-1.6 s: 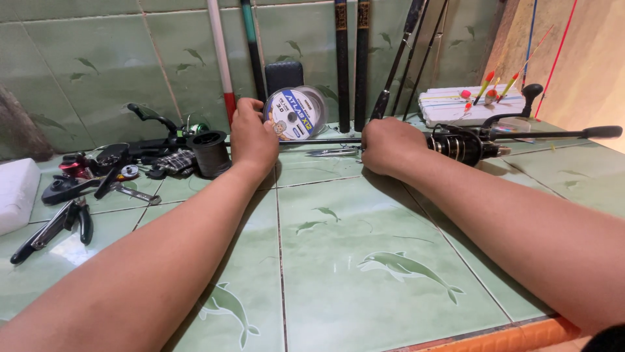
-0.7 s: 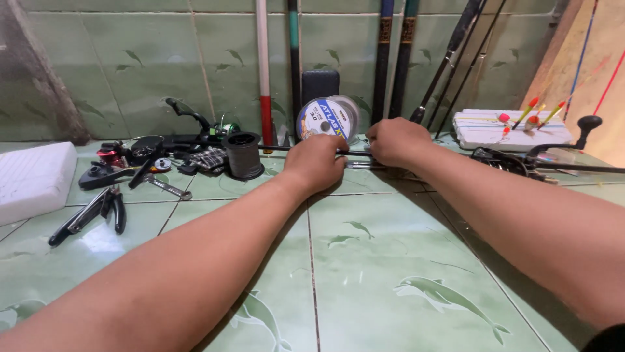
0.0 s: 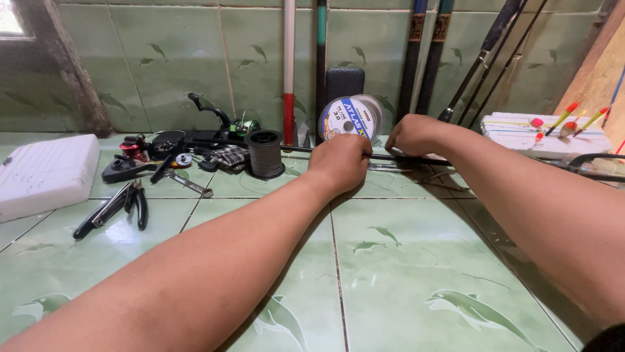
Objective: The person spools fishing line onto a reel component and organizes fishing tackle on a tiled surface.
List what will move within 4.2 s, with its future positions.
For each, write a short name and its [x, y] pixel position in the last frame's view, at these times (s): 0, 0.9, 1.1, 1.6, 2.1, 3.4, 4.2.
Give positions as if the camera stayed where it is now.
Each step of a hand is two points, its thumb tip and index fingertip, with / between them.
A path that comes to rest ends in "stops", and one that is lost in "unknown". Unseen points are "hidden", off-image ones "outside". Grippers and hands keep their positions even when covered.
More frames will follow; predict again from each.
red and white fishing rod: [289, 70] [289, 70] [289, 70] [289, 70] [273, 31] stops
black and teal fishing rod: [320, 68] [320, 68] [320, 68] [320, 68] [301, 44] stops
dark blue rod with gold band: [411, 59] [411, 59] [395, 63] [388, 56] [395, 57] [404, 56] [401, 54]
left hand: [361, 156]/[370, 156] [362, 157]/[369, 156] [362, 159]/[367, 157] [350, 115]/[344, 81] [307, 94]/[284, 33] [312, 99]/[286, 40] [313, 101]/[285, 43]
right hand: [401, 140]/[389, 148] [399, 141]/[397, 150] [388, 88]/[404, 102] [386, 76]/[400, 99] [388, 77]/[405, 100] [393, 79]/[396, 115] [392, 78]/[403, 114]

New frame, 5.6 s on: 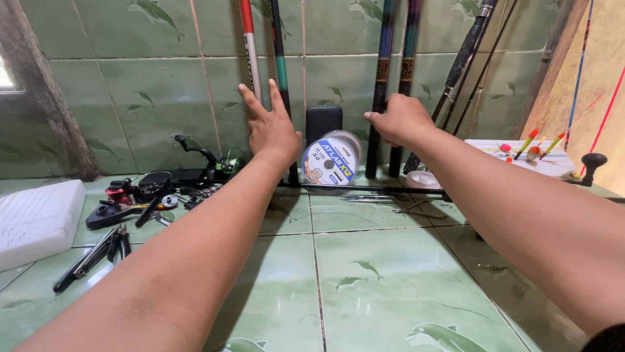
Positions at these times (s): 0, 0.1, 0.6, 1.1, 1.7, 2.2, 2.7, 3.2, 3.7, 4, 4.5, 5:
left hand: [295, 133]/[267, 82] [295, 134]/[267, 82] [295, 133]/[266, 83] [295, 134]/[266, 83] [295, 134]/[267, 83] [296, 134]/[266, 82] [295, 133]/[266, 82] [297, 134]/[268, 82] [296, 134]/[268, 82] [296, 134]/[268, 82] [301, 133]/[272, 81] [270, 116]/[248, 76]
right hand: [374, 115]/[391, 109] [373, 115]/[391, 109] [377, 115]/[390, 107] [366, 118]/[380, 113] [367, 120]/[384, 110] [376, 118]/[380, 108] [369, 113]/[382, 100] [367, 113]/[375, 108] [365, 114]/[372, 112] [364, 111]/[377, 103] [357, 96]/[365, 94] [291, 86]/[302, 80]

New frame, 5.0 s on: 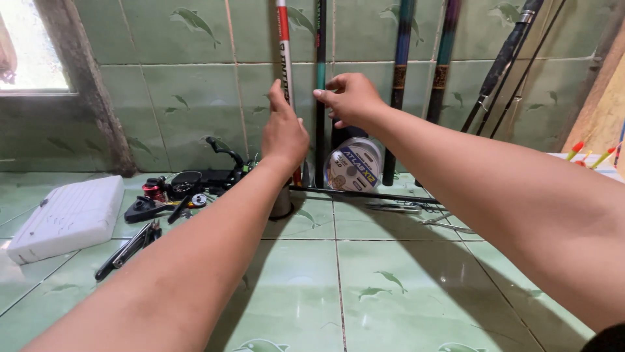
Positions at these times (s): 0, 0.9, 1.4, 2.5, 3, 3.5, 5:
red and white fishing rod: [287, 76] [294, 71] [296, 75] [306, 81] stops
left hand: [296, 122]/[277, 83] [301, 122]/[289, 72] [307, 125]/[294, 73] [334, 112]/[333, 86] [372, 186]/[371, 181] [367, 201]/[373, 191] [365, 219]/[369, 212]
right hand: [318, 93]/[329, 87] [316, 89]/[322, 89] [313, 91]/[318, 91] [379, 102]/[379, 96] [421, 176]/[418, 173] [398, 190]/[398, 189] [405, 232]/[404, 233]

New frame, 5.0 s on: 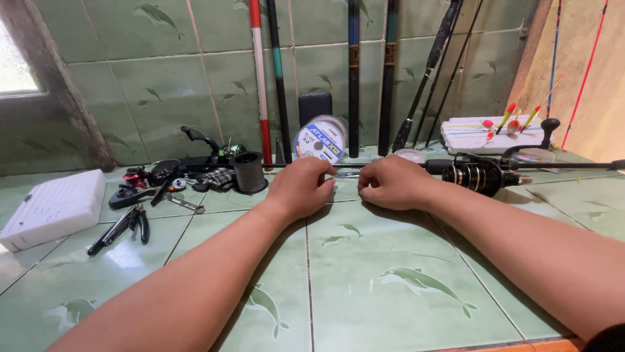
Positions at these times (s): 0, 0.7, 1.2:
left hand: [329, 182]/[333, 177] [344, 175]/[345, 182] [314, 177]/[309, 185]
right hand: [365, 191]/[365, 193] [397, 131]/[396, 140] [368, 160]/[366, 166]

